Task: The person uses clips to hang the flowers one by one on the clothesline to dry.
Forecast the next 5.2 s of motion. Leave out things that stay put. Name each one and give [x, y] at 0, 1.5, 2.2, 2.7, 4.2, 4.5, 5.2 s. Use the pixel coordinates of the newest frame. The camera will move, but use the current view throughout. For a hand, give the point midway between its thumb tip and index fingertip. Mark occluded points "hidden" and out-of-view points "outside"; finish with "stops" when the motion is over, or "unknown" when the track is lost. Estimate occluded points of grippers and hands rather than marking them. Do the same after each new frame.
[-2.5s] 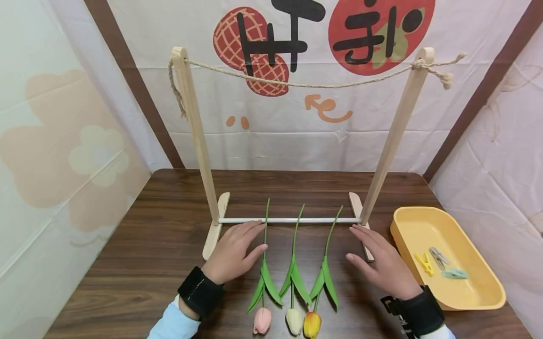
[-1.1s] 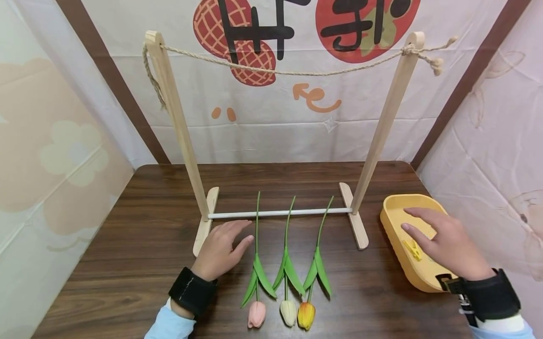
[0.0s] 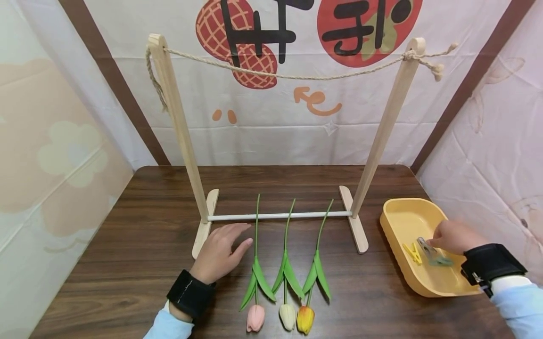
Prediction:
grey clothespin: [426, 248] [422, 242] [428, 234] [431, 227] [377, 210] [366, 214] [360, 219]
right hand: [419, 246] [417, 247] [419, 238] [421, 230] [367, 213] [356, 216] [351, 219]

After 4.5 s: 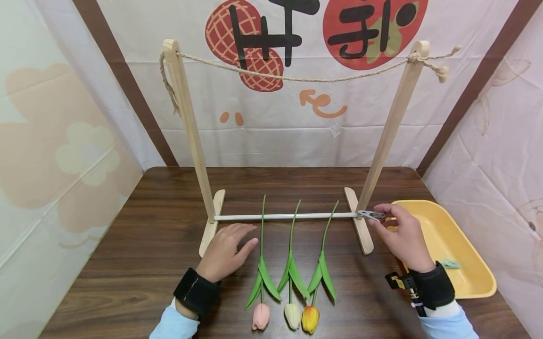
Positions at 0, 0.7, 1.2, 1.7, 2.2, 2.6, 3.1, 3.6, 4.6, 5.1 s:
grey clothespin: [371, 215] [364, 220] [365, 222] [362, 223] [364, 223] [367, 223] [366, 222] [366, 219] [364, 222] [365, 227]
left hand: [246, 233] [247, 233] [247, 232] [251, 231] [268, 226] [293, 225] [315, 228] stops

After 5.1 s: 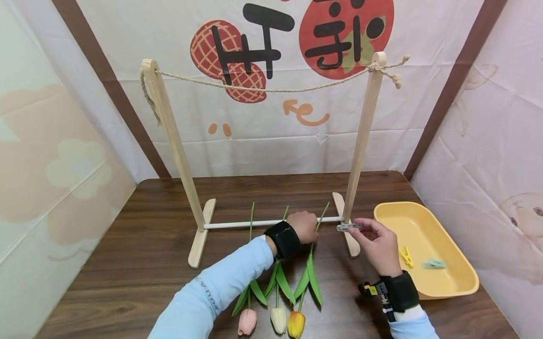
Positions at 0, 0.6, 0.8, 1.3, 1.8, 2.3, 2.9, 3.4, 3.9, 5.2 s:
orange-yellow tulip: [310, 264] [313, 255] [314, 254] [315, 250] [316, 238] [321, 218] [323, 177] [321, 164] [321, 160] [319, 158]
left hand: [301, 235] [304, 226] [305, 224] [306, 221] [305, 210] [310, 196] [313, 163] [314, 148] [313, 141] [311, 139]

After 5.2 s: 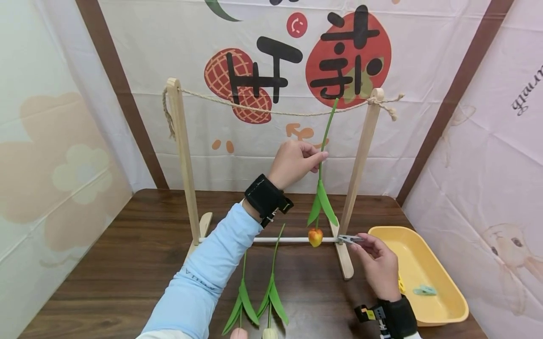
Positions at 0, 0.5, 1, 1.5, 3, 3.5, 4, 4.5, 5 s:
grey clothespin: [350, 239] [367, 221] [369, 191] [366, 150] [342, 105] [338, 106] [338, 111] [338, 116] [337, 119]
right hand: [343, 239] [362, 224] [366, 193] [364, 151] [338, 100] [334, 99] [332, 104] [330, 108] [329, 113]

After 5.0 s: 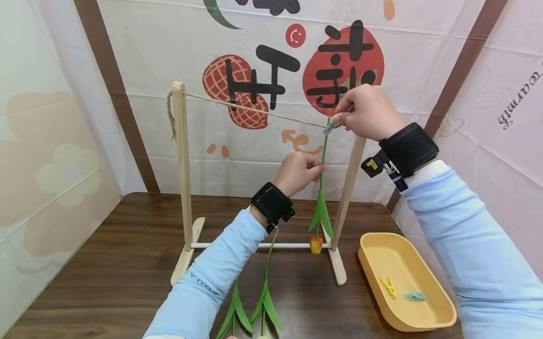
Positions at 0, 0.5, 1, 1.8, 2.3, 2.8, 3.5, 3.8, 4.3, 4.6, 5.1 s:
left hand: [313, 171] [313, 169] [313, 168] [311, 167] [303, 168] [293, 171] [275, 180] [271, 184] [268, 193] [266, 198] [259, 211]
right hand: [324, 120] [322, 118] [324, 114] [330, 110] [339, 111] [346, 119] [343, 151] [340, 164] [330, 185] [323, 198] [317, 210]

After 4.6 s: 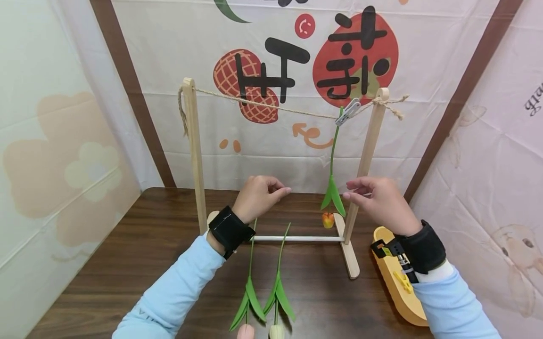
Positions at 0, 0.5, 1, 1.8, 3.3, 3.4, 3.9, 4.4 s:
left hand: [277, 192] [271, 204] [266, 214] [262, 229] [254, 250] stops
right hand: [334, 192] [328, 203] [326, 211] [319, 227] [310, 248] stops

